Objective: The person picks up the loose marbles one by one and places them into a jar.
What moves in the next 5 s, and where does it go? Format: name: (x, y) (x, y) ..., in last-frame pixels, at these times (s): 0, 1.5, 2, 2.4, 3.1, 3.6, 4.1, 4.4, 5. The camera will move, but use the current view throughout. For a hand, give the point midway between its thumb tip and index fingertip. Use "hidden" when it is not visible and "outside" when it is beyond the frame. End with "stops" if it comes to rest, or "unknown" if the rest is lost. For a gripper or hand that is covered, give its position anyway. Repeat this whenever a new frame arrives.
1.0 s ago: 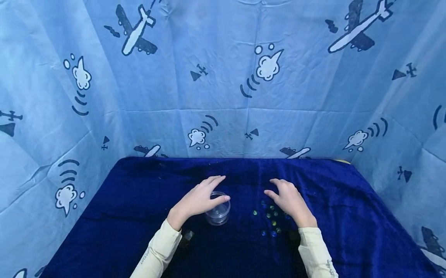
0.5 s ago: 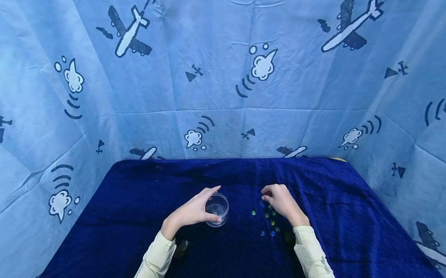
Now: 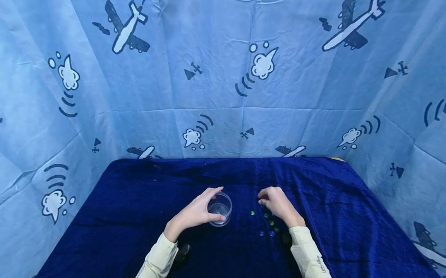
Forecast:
blue glass marble: (261, 202) (254, 196) (235, 196) (220, 203) hidden hidden hidden hidden hidden
right hand: (267, 199) (262, 194) (243, 195) (230, 202) (224, 207) (226, 205) (229, 201) (232, 198) (250, 192)

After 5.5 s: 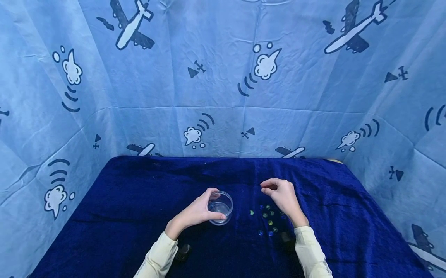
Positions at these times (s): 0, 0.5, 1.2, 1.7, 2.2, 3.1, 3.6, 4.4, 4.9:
blue glass marble: (275, 198) (275, 198) (275, 198) (274, 198) (273, 197) (265, 183) (235, 193) (224, 199) (221, 201)
right hand: (271, 187) (283, 191) (283, 196) (282, 199) (282, 197) (273, 183) (244, 192) (233, 199) (231, 200)

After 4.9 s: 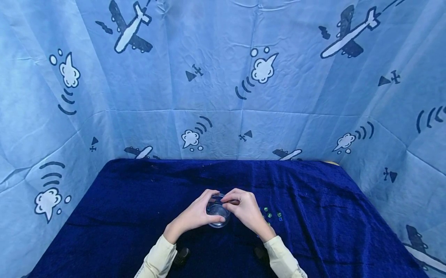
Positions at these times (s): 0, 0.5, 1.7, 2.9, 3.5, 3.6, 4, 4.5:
right hand: (231, 203) (231, 203) (236, 196) (269, 189) (273, 200) (273, 201) (273, 205) (273, 208)

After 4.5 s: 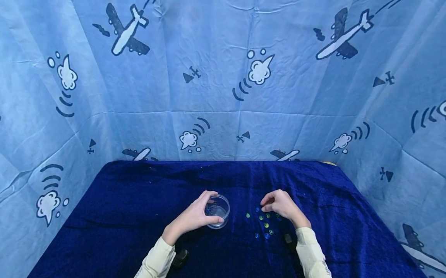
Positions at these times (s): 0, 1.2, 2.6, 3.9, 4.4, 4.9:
green glass marble: (263, 208) (262, 201) (226, 201) (225, 202) hidden hidden
right hand: (271, 208) (271, 200) (235, 199) (233, 200) (233, 199) (238, 194)

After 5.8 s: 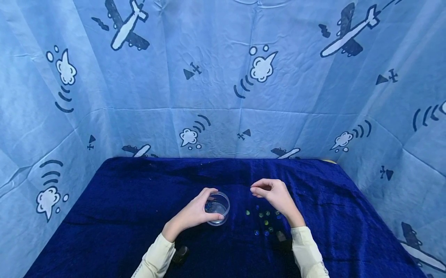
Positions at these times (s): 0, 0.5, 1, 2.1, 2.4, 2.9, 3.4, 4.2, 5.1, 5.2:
green glass marble: (277, 212) (277, 212) (277, 212) (274, 211) (274, 205) (271, 195) (266, 191) (250, 190) (230, 198) (229, 198)
right hand: (260, 187) (274, 193) (284, 204) (283, 210) (283, 204) (280, 193) (275, 189) (258, 190) (238, 197) (237, 197)

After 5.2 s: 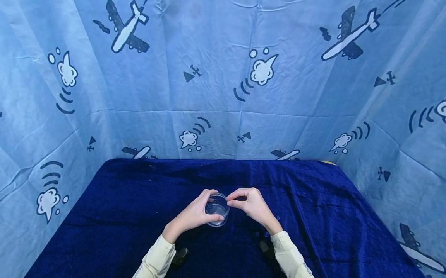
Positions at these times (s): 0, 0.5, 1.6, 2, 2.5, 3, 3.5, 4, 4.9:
right hand: (235, 201) (232, 201) (232, 201) (246, 192) (261, 187) (264, 193) (264, 199) (264, 206) (264, 203)

